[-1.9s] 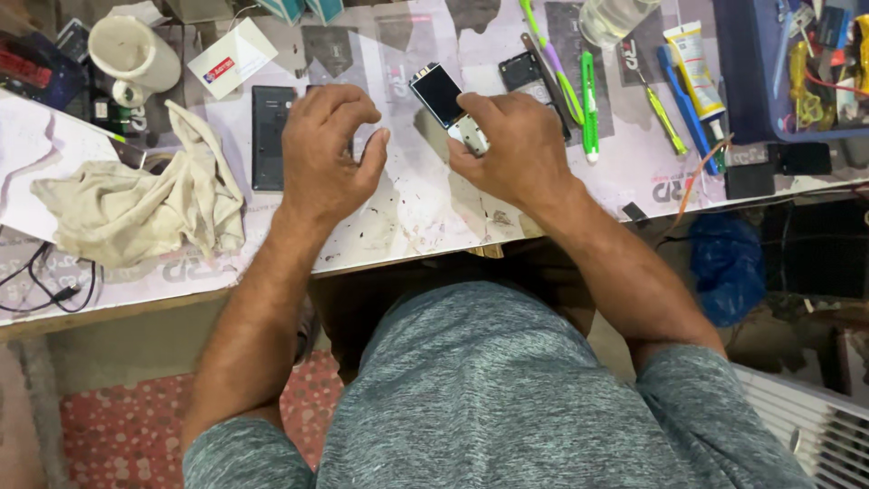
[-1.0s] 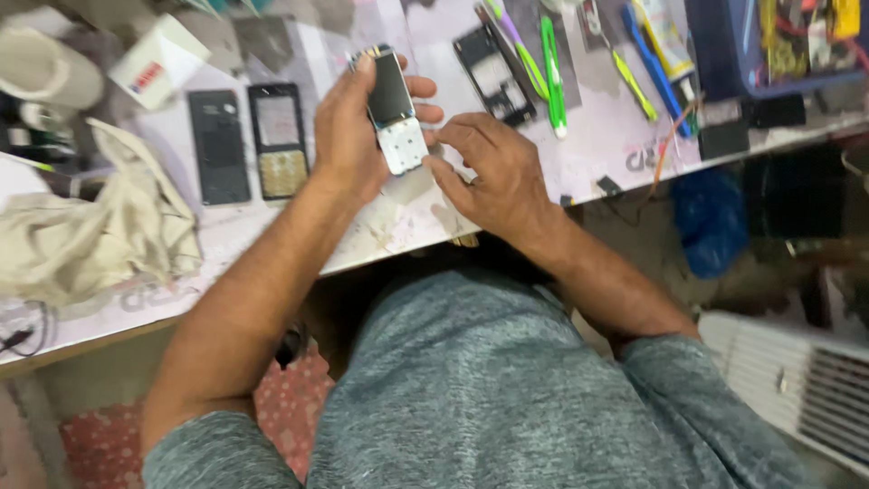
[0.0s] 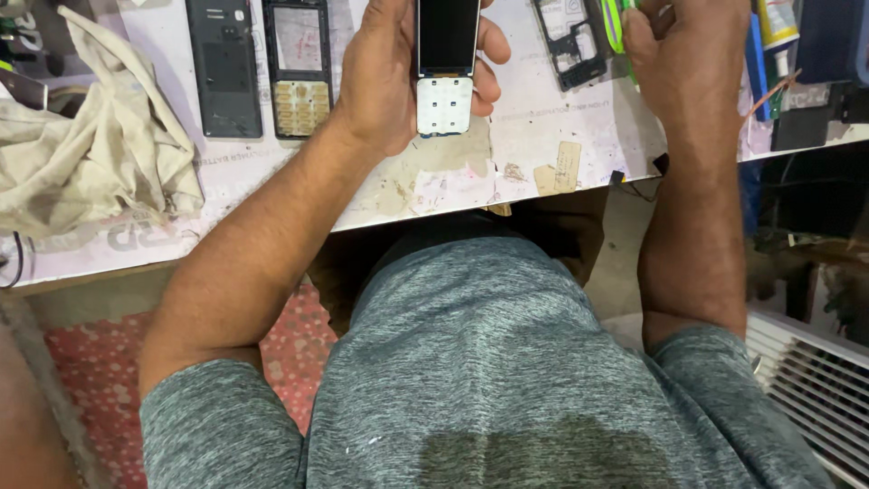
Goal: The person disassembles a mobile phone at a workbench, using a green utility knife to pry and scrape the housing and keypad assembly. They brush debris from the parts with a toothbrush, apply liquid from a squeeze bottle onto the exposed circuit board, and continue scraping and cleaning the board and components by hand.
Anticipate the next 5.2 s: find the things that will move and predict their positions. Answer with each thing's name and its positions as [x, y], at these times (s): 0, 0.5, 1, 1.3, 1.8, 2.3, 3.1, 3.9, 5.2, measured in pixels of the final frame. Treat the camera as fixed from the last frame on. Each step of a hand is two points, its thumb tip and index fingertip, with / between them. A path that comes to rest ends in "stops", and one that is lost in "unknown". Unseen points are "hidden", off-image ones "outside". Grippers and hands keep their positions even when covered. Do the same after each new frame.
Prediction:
phone circuit board with screen: [445, 61] [444, 47] [440, 52] [441, 54] [452, 56] [464, 16] [424, 33] [417, 18] outside
left hand: outside/[483, 8] outside outside/[484, 5] outside/[485, 15] [475, 72]/[483, 29] [493, 65]/outside outside outside outside
right hand: [634, 24]/[648, 15] [642, 10]/outside [513, 16]/[519, 3] [484, 12]/outside [480, 20]/[486, 11] outside outside outside outside

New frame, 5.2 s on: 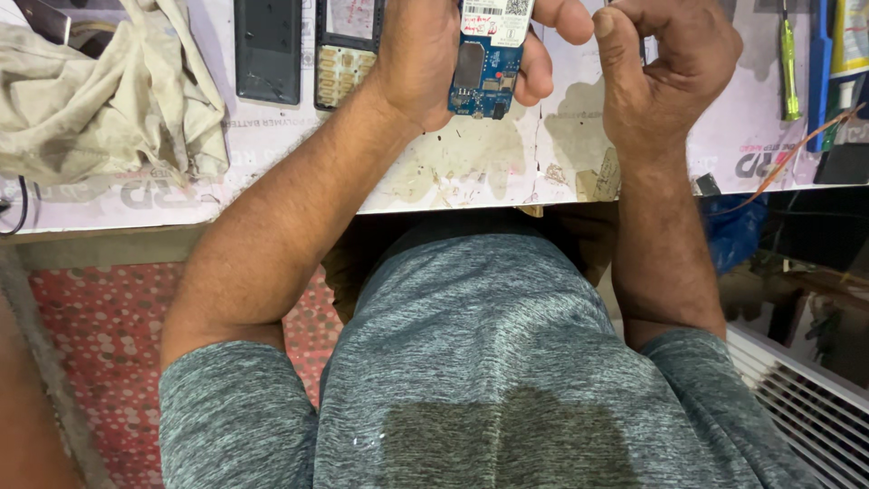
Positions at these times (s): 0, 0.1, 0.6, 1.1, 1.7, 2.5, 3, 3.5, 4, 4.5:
phone circuit board with screen: [492, 38] [490, 37] [485, 29] [472, 18] outside [457, 21] [445, 22] [440, 18] [450, 13] [456, 9]
left hand: outside/[557, 11] outside/[556, 12] outside/[547, 0] outside outside outside outside outside outside outside
right hand: [597, 9]/[610, 26] [597, 7]/[611, 23] [592, 2]/[604, 20] [661, 5]/[670, 13] [509, 50]/[524, 31] [479, 125]/[497, 108] [787, 27]/[805, 16] [773, 42]/[792, 27] outside outside

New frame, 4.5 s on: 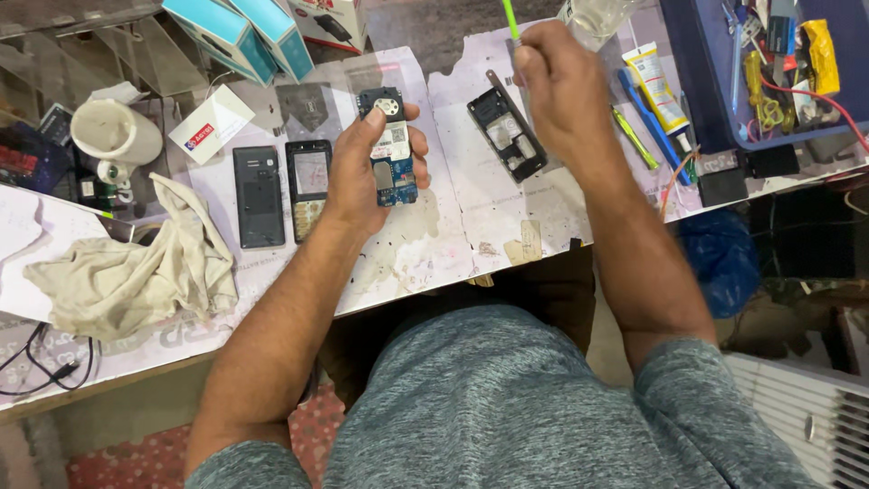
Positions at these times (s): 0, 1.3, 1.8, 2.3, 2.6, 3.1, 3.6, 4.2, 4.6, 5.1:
phone circuit board with screen: [388, 145] [391, 143] [397, 145] [396, 145] [397, 146] [395, 145] [393, 144] [395, 145] [386, 146] [417, 127]
green and purple toothbrush: [517, 43] [506, 153] [490, 160] [492, 159] [489, 158] [487, 158] [489, 158] [490, 161] [488, 161] [497, 168]
left hand: [376, 107]/[414, 110] [347, 106]/[413, 115] [348, 109]/[421, 128] [343, 126]/[426, 127] [351, 102]/[425, 121] [343, 112]/[423, 124] [336, 116]/[425, 125] [340, 115]/[424, 122] [355, 96]/[396, 135] [383, 93]/[403, 106]
right hand: [516, 46]/[519, 48] [512, 166]/[495, 135] [503, 178]/[484, 150] [507, 174]/[488, 145] [504, 173]/[487, 144] [503, 176]/[484, 147] [505, 178]/[486, 149] [505, 178]/[488, 154] [505, 179]/[486, 155] [512, 188]/[496, 167]

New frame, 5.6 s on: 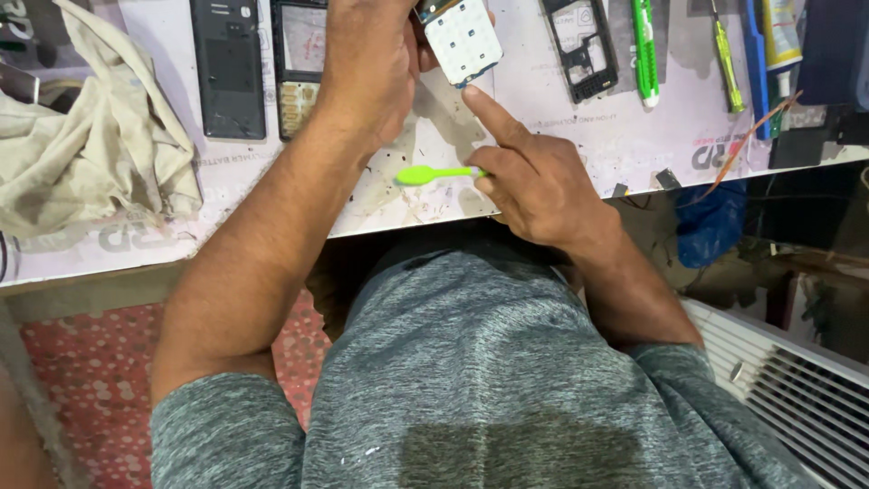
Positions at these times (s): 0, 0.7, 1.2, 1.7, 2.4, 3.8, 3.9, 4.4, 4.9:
phone circuit board with screen: [454, 24] [367, 28] [393, 33] [389, 21] [384, 12] [422, 21] [427, 19] [419, 15] [424, 12]
green and purple toothbrush: [468, 171] [613, 53] [629, 84] stops
right hand: [480, 181]/[488, 164] [604, 75]/[625, 66] unknown

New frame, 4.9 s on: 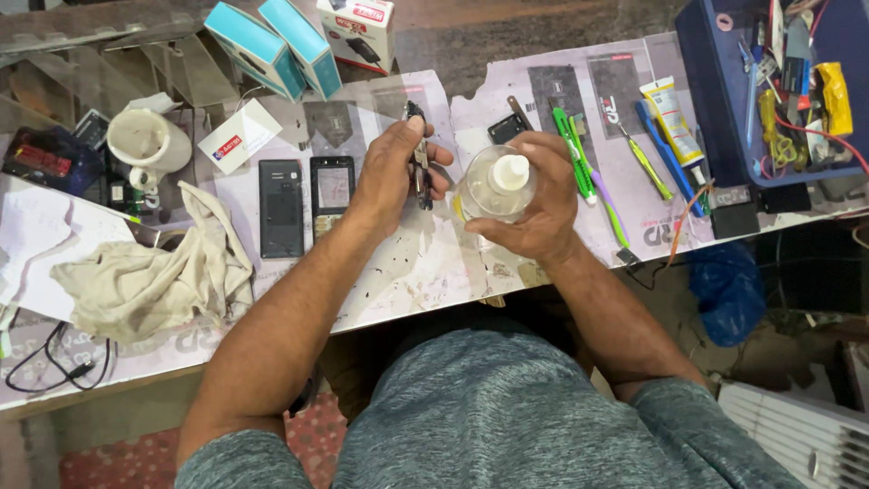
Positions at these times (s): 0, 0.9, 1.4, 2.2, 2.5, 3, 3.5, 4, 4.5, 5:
phone circuit board with screen: [418, 155] [427, 152] [432, 150] [429, 151] [427, 152] [427, 151] [427, 152] [415, 148] [403, 146] [414, 165]
clear plastic spray bottle: [496, 187] [503, 183] [508, 178] [504, 180] [503, 179] [503, 177] [502, 180] [498, 181] [495, 200] [518, 272]
left hand: [415, 111]/[437, 126] [428, 109]/[448, 122] [431, 107]/[451, 126] [431, 109]/[448, 121] [431, 112]/[448, 122] [429, 112]/[446, 122] [429, 110]/[448, 122] [398, 104]/[443, 105] [377, 95]/[434, 97] [386, 120]/[443, 116]
right hand: [463, 224]/[526, 141] [463, 215]/[523, 135] [473, 209]/[528, 138] [466, 209]/[520, 137] [466, 210]/[521, 140] [465, 210]/[519, 139] [469, 217]/[519, 136] [459, 192]/[527, 121] [476, 211]/[536, 101] [551, 270]/[518, 148]

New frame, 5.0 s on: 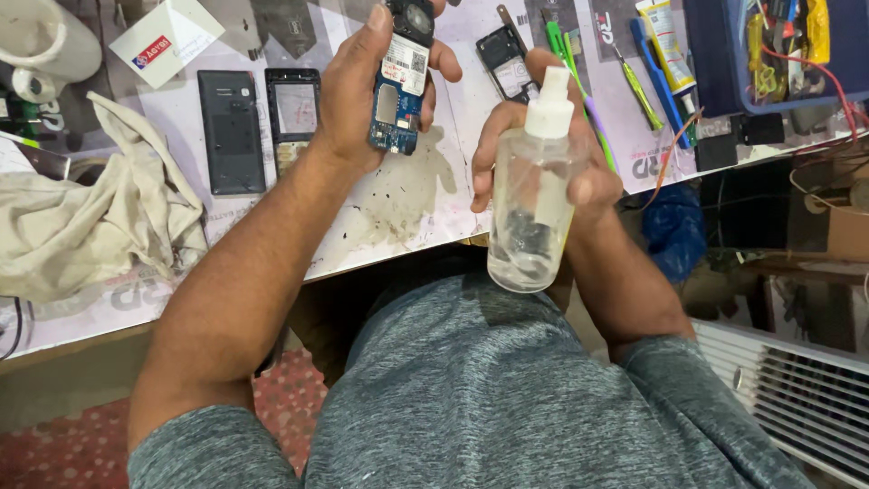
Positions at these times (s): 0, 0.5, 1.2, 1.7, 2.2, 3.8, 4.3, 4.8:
phone circuit board with screen: [403, 75] [418, 85] [413, 86] [411, 82] [411, 82] [397, 82] [415, 80] [415, 95]
clear plastic spray bottle: [532, 197] [505, 174] [479, 168] [472, 158] [483, 150] hidden hidden hidden
left hand: [371, 9]/[438, 13] [400, 22]/[453, 63] [401, 21]/[451, 66] [392, 22]/[442, 63] [391, 21]/[447, 72] [366, 17]/[430, 36] [391, 16]/[452, 27] [400, 45]/[451, 46]
right hand: [574, 192]/[535, 49] [472, 202]/[486, 105] [452, 194]/[459, 103] [445, 185]/[456, 97] [452, 174]/[474, 87] unknown

